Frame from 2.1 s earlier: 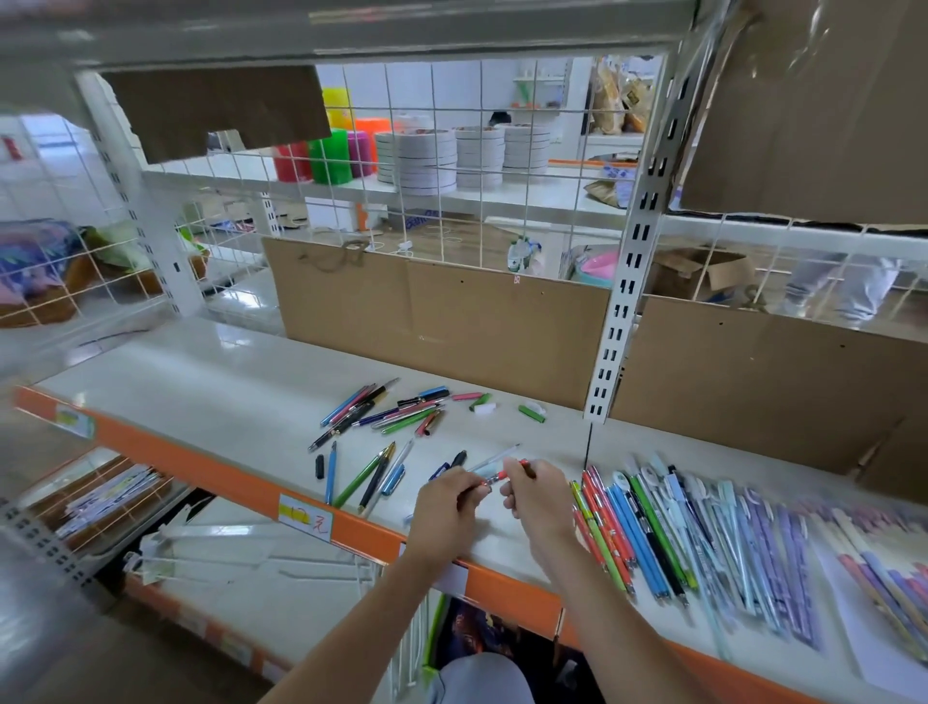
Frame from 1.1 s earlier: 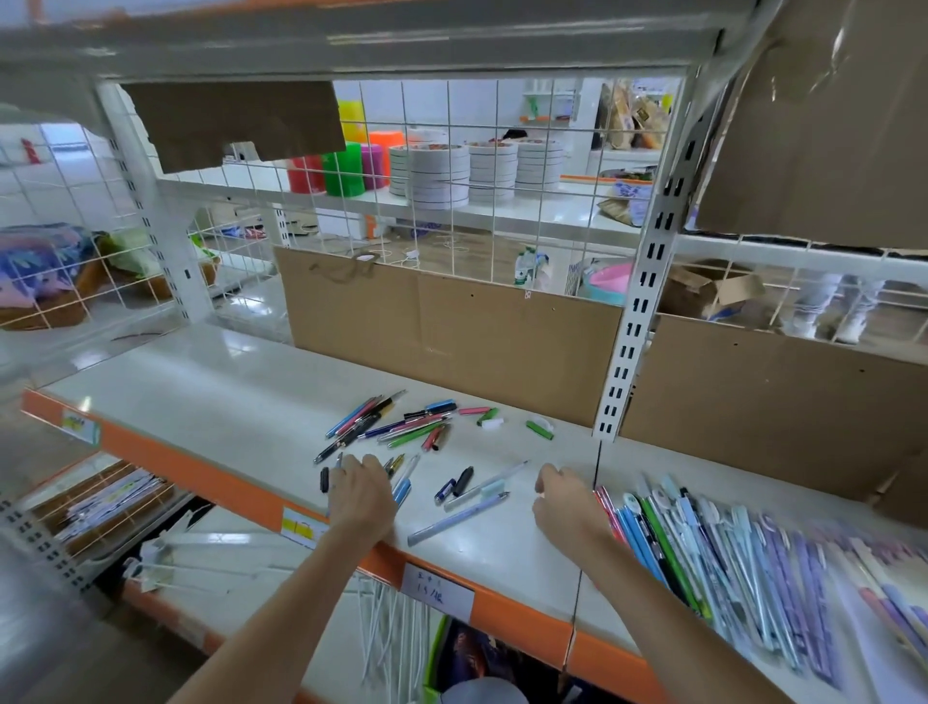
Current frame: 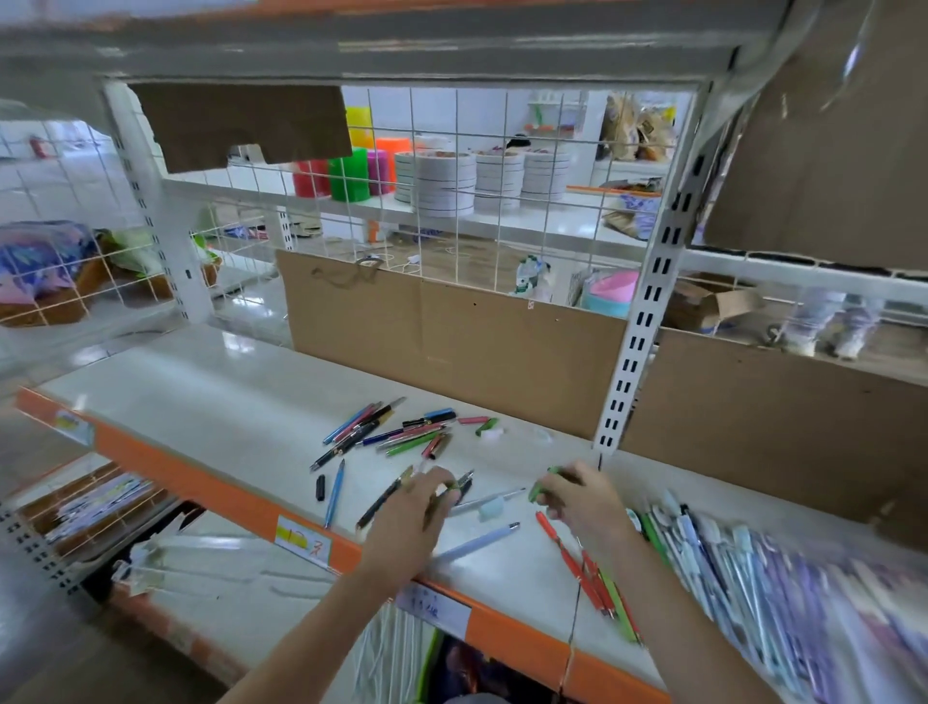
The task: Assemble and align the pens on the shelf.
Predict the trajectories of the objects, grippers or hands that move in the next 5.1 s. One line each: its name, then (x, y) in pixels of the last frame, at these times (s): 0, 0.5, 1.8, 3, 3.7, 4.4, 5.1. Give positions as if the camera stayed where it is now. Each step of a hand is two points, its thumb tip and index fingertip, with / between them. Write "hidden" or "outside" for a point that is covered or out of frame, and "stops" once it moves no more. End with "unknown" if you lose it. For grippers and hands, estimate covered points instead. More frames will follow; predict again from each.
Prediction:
green pen: (445, 491) (499, 511) (506, 533) (582, 581) stops
green pen cap: (541, 488) (549, 487) (518, 534) hidden hidden hidden hidden
green pen: (413, 443) (413, 443) (413, 443) (425, 435) (419, 440) (486, 508) (496, 519)
green pen cap: (487, 425) (487, 425) (487, 425) (487, 425) (483, 467) (533, 496) (534, 511)
left hand: (453, 484)/(451, 487) (492, 503)/(499, 518) (493, 572)/(502, 565) (409, 427)/(411, 429) (409, 446)/(408, 440) (476, 507)/(473, 518) (486, 509)/(481, 518)
right hand: (540, 479)/(544, 480) (555, 481)/(544, 478) (518, 520)/(517, 536) (512, 435)/(502, 437) (488, 462)/(502, 474) (538, 507)/(525, 504) (519, 509)/(506, 505)

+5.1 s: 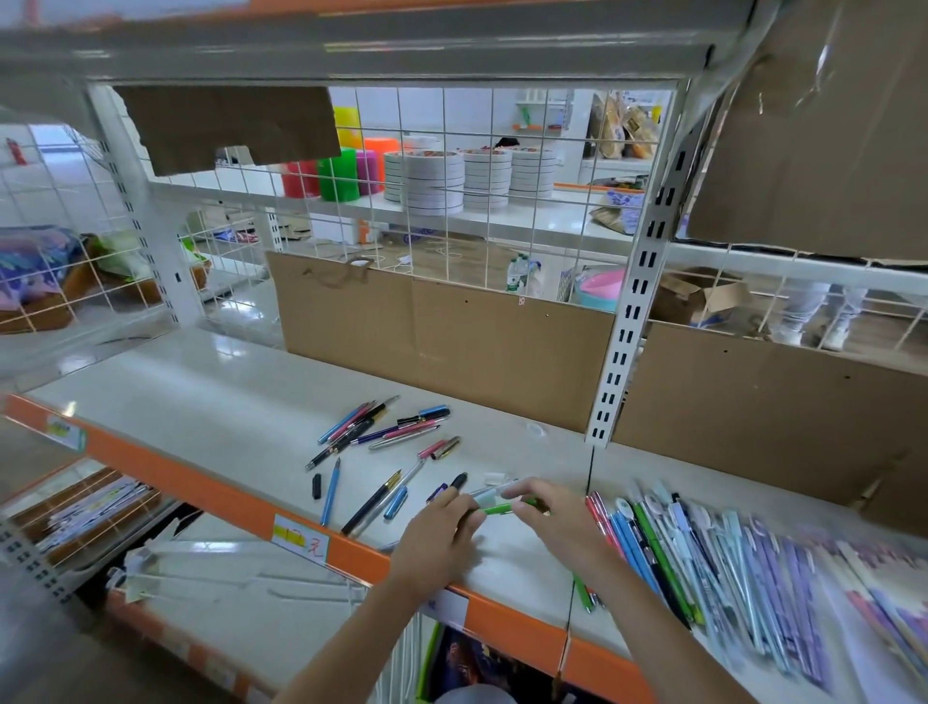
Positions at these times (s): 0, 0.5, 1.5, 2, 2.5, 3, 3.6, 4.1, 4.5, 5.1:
green pen: (490, 511) (474, 502) (551, 553) stops
green pen cap: (528, 502) (507, 488) hidden hidden hidden hidden hidden hidden hidden hidden
blue pen: (331, 492) (331, 492) (331, 492) (331, 492) (331, 492) (331, 492) (332, 479) (388, 507) (396, 504) (420, 517)
blue pen cap: (396, 502) (396, 502) (396, 502) (396, 502) (396, 502) (396, 502) (392, 505) (424, 495) (504, 555) (532, 584)
pale blue pen cap: (484, 500) (484, 500) (484, 500) (484, 500) (492, 505) (503, 512) stops
left hand: (481, 502)/(476, 511) (464, 494)/(464, 514) (474, 508)/(463, 496) (450, 506)/(442, 500) (386, 490)/(395, 473) (374, 486)/(385, 467) (331, 483)/(315, 486) (357, 484)/(354, 479) (357, 510)/(372, 484) (390, 515)/(400, 496)
right hand: (513, 501)/(500, 497) (494, 487)/(491, 497) (542, 491)/(551, 512) (548, 499)/(531, 489) (487, 496)/(484, 490) (504, 499)/(500, 488) (399, 495)/(389, 484) (432, 491)/(434, 486) (513, 545)/(511, 545) (536, 579)/(527, 567)

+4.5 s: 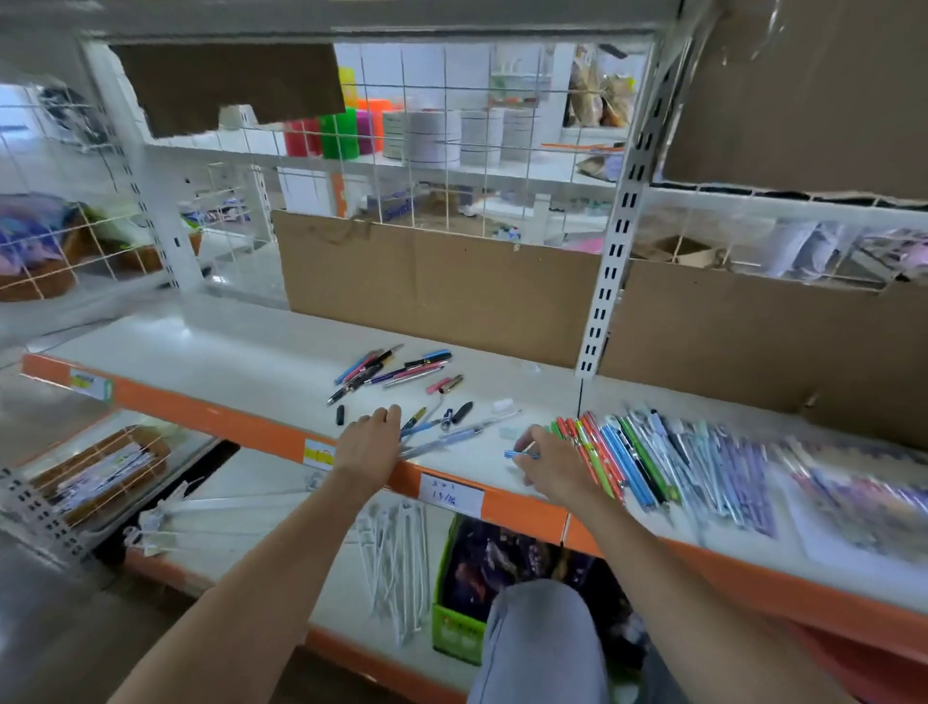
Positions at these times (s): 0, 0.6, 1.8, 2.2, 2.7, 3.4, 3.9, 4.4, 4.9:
blue pen: (413, 430) (437, 443) (475, 454) (478, 454) (473, 447) (472, 454) (478, 442) (517, 447) (566, 481)
blue pen cap: (515, 454) (539, 475) (525, 459) (520, 461) (523, 454) (505, 457) (493, 450) hidden hidden
left hand: (380, 432)/(392, 412) (411, 435)/(418, 421) (476, 449)/(477, 465) (478, 449)/(480, 465) (467, 445)/(468, 464) (469, 452)/(470, 466) (465, 440)/(466, 436) (423, 411)/(426, 411) (397, 389)/(397, 391)
right hand: (520, 451)/(518, 451) (541, 477)/(533, 467) (528, 455)/(509, 449) (525, 458)/(508, 450) (524, 445)/(513, 442) (492, 450)/(482, 449) (486, 432)/(479, 453) (514, 413)/(520, 428) (511, 402)/(504, 401)

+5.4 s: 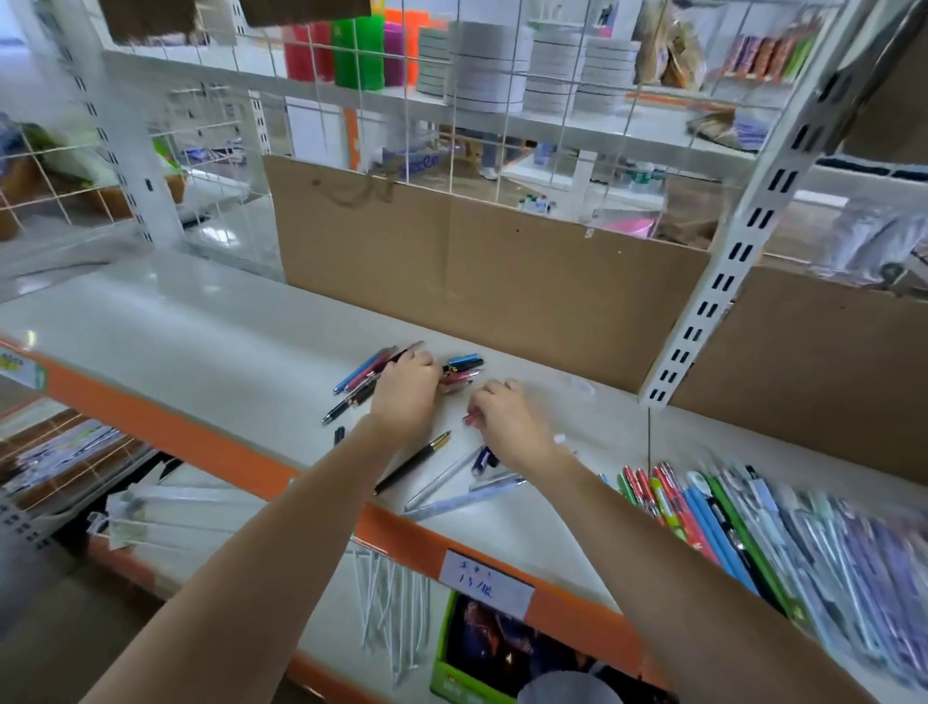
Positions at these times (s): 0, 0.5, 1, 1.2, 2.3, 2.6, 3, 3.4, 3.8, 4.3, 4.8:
pink pen: (455, 377) (439, 405) (453, 435) (443, 448) (414, 452) (422, 449) (455, 460) (571, 533) (630, 556) stops
pink pen cap: (473, 417) (507, 421) (547, 429) (516, 420) (487, 414) (477, 415) (507, 425) hidden hidden hidden hidden
left hand: (428, 384)/(436, 374) (429, 399)/(419, 393) (444, 427)/(436, 442) (437, 435)/(434, 449) (433, 427)/(427, 452) (440, 426)/(422, 445) (458, 438)/(449, 436) (402, 427)/(400, 425) (404, 425)/(400, 421) (431, 437)/(418, 435) (393, 424)/(391, 416)
right hand: (475, 406)/(471, 404) (508, 416)/(517, 418) (517, 432)/(515, 438) (494, 422)/(503, 421) (459, 414)/(459, 418) (460, 406)/(468, 414) (483, 418)/(483, 441) (556, 456)/(563, 462) (599, 482)/(592, 452) (551, 468)/(535, 455) (492, 377)/(481, 379)

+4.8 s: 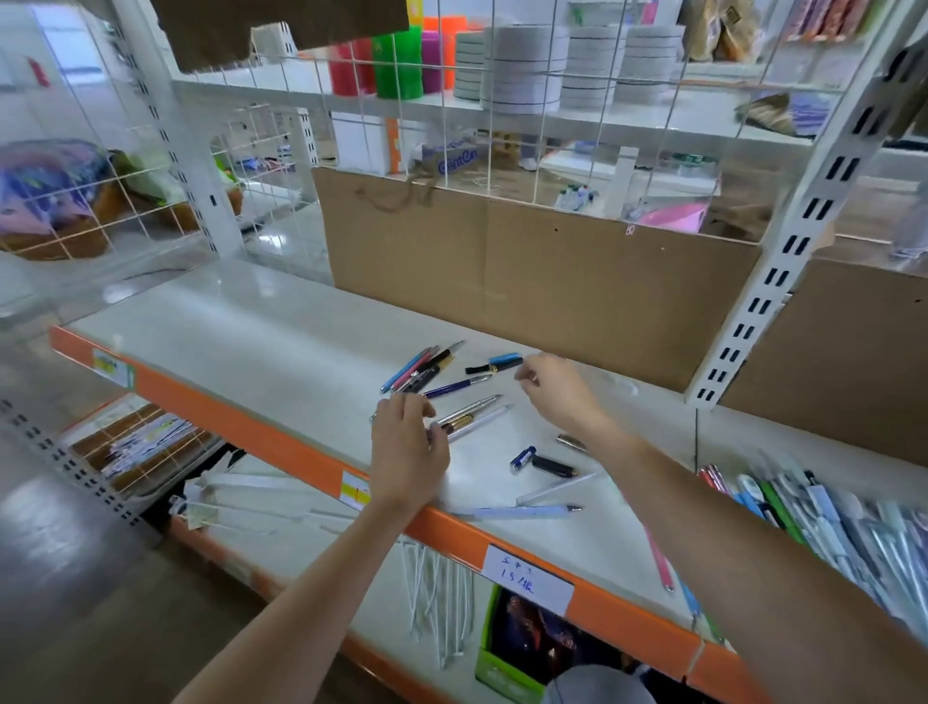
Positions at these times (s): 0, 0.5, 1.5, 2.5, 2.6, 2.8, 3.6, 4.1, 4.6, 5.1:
blue pen: (403, 370) (410, 362) (526, 424) (529, 420) (525, 419) (528, 423) (559, 451) (613, 514) (662, 561) (662, 561)
blue pen cap: (505, 359) (513, 397) (600, 416) (589, 411) (588, 413) (590, 417) (584, 442) hidden hidden hidden
left hand: (434, 422)/(432, 414) (397, 360)/(392, 357) (517, 427)/(514, 432) (519, 410)/(522, 423) (513, 409)/(515, 424) (517, 412)/(519, 421) (566, 450)/(561, 441) (518, 506)/(509, 490) (493, 460)/(481, 464) (437, 440)/(437, 437)
right hand: (529, 376)/(519, 378) (517, 393)/(507, 386) (589, 416)/(587, 411) (576, 422)/(581, 422) (577, 422)/(580, 421) (575, 421)/(573, 417) (569, 429)/(595, 440) (591, 450)/(609, 469) (640, 461)/(618, 447) (567, 455)/(555, 449)

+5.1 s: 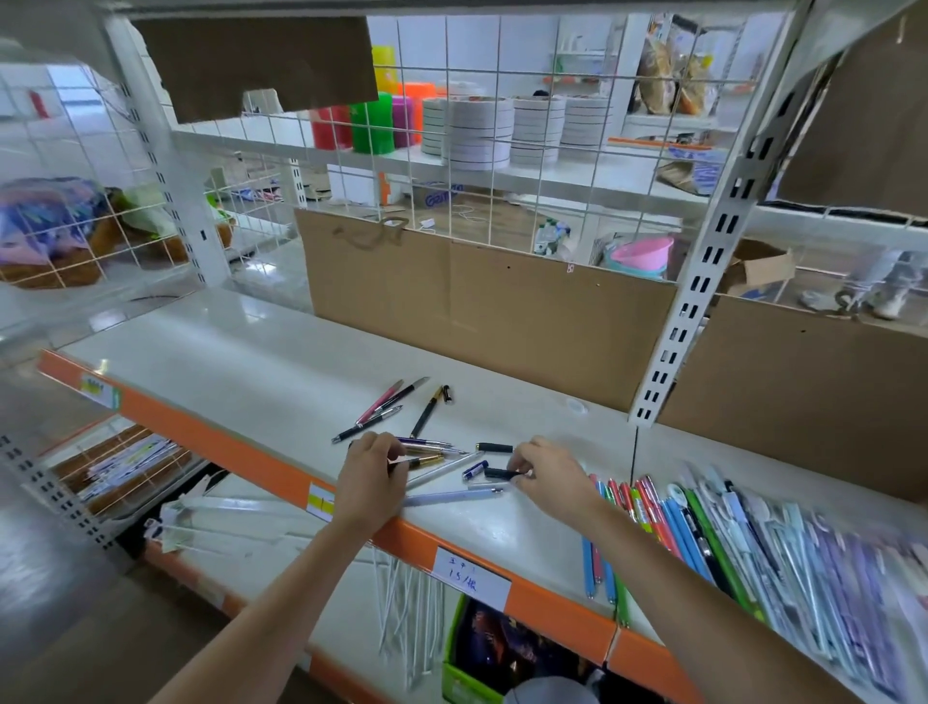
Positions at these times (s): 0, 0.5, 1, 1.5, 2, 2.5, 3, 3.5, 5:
silver pen: (423, 456) (423, 456) (432, 455) (450, 450) (481, 473) (522, 479) (552, 541) (584, 551) (584, 551)
silver pen cap: (529, 462) (526, 458) (524, 455) (512, 448) (513, 459) (545, 445) hidden hidden hidden
black pen with gold trim: (426, 414) (426, 414) (426, 414) (426, 414) (426, 414) (426, 414) (426, 414) (416, 392) (454, 476)
black pen cap: (494, 447) (494, 447) (494, 447) (494, 447) (494, 447) (494, 447) (494, 447) (494, 447) (527, 432)
left hand: (400, 455)/(400, 453) (415, 444)/(411, 436) (415, 445)/(419, 439) (430, 443)/(431, 457) (465, 462)/(457, 479) (526, 496)/(515, 473) (464, 484)/(462, 474) (408, 411)/(411, 414) (428, 438)/(434, 442)
right hand: (516, 468)/(507, 463) (512, 453)/(504, 456) (540, 454)/(536, 453) (518, 445)/(511, 442) (506, 450)/(499, 458) (537, 433)/(535, 453) (547, 482)/(555, 467) (497, 460)/(496, 457) (523, 431)/(517, 432)

